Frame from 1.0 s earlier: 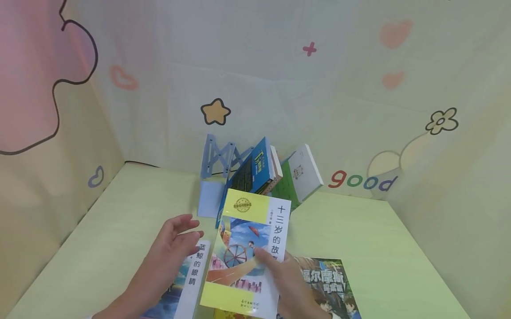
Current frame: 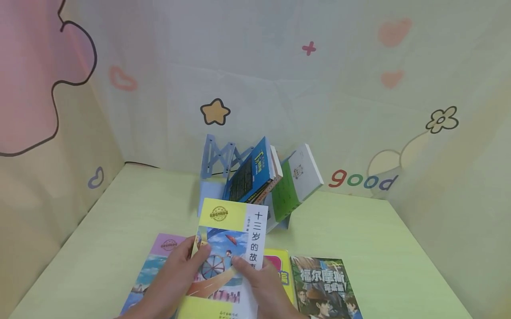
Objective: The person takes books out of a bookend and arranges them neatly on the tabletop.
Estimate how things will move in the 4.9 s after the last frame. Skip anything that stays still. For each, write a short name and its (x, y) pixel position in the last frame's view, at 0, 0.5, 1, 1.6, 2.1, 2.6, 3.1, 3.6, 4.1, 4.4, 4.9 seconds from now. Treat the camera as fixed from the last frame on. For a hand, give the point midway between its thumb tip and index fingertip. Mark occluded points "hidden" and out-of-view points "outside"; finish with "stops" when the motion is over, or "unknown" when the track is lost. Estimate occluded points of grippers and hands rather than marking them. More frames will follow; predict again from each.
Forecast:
yellow and white storybook: (224, 262) (220, 264) (218, 266) (211, 268) (198, 261) (184, 258) (180, 259) (173, 259) (161, 257) (155, 259) (156, 268)
left hand: (219, 233) (216, 236) (214, 238) (209, 237) (196, 235) (184, 234) (178, 236) (172, 235) (161, 231) (160, 232) (159, 242)
right hand: (242, 245) (240, 244) (243, 243) (263, 228) (316, 212) (331, 184) (312, 170) (303, 173) stops

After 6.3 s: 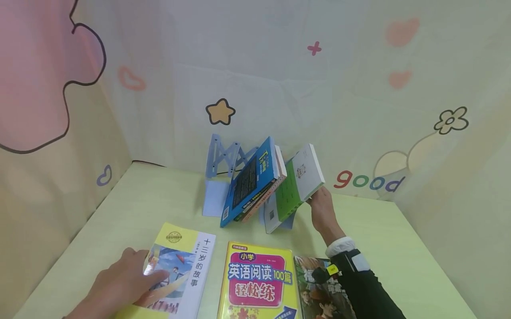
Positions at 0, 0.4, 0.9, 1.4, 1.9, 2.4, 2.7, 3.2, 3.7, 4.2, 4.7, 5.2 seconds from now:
yellow and white storybook: (170, 275) (172, 275) (179, 276) (177, 276) (177, 276) (182, 279) stops
left hand: (168, 260) (167, 266) (172, 268) (171, 268) (171, 269) (171, 261) (176, 243) (192, 214) (228, 190) (261, 166) (278, 156) (277, 160)

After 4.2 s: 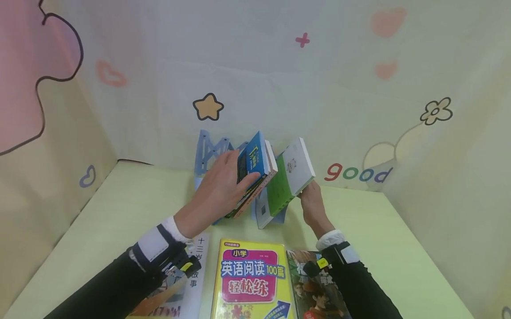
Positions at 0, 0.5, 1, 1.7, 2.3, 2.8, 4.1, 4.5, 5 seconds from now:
blue book with cartoon rabbit: (244, 173) (246, 172) (245, 172) (242, 173) (234, 179) (227, 176) (213, 182) (209, 181) (191, 183)
left hand: (251, 162) (268, 151) (267, 155) (257, 161) (250, 161) (235, 163) (210, 182) (203, 182) (175, 181)
right hand: (299, 170) (299, 170) (299, 171) (300, 170) (300, 170) (299, 171) (298, 170) (298, 173) (311, 181)

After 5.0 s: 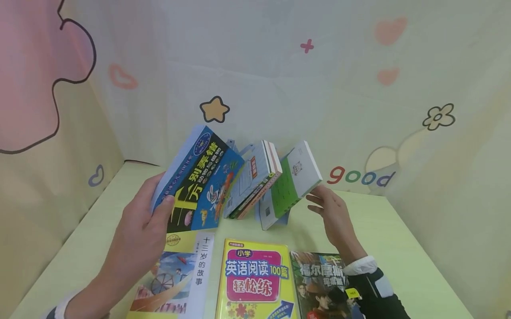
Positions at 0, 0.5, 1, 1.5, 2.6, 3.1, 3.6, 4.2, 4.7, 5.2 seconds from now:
blue book with cartoon rabbit: (198, 183) (177, 193) (193, 216) (212, 240) (238, 259) (238, 264) (239, 267) (261, 258) (296, 249) (330, 236)
left hand: (184, 180) (147, 187) (158, 197) (178, 206) (212, 215) (214, 220) (215, 224) (204, 206) (193, 172) (201, 153)
right hand: (315, 183) (327, 188) (313, 194) (293, 198) (258, 222) (252, 232) (252, 240) (276, 230) (311, 218) (349, 210)

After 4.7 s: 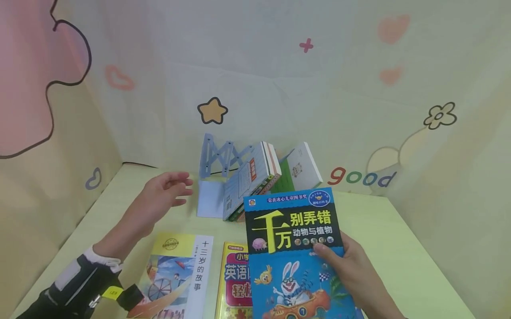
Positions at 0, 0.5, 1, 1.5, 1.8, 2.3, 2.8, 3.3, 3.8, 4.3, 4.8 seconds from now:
blue book with cartoon rabbit: (298, 261) (333, 249) (352, 242) (342, 249) (330, 258) (300, 272) (276, 280) (264, 285) (260, 287) stops
left hand: (197, 178) (206, 158) (211, 155) (210, 159) (209, 162) stops
right hand: (314, 230) (353, 223) (375, 222) (366, 225) (352, 228) (320, 237) (295, 248) (287, 254) (285, 257) (287, 267) (286, 273)

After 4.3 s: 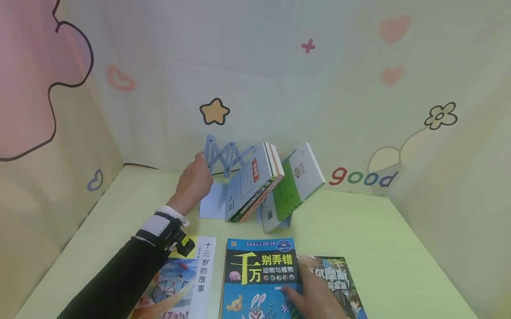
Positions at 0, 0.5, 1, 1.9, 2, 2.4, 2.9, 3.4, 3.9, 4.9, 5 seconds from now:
right hand: (289, 267) (289, 273) (287, 279) (303, 246) (309, 233) (330, 182) (321, 157) (307, 157) (302, 165) (300, 171) (299, 173)

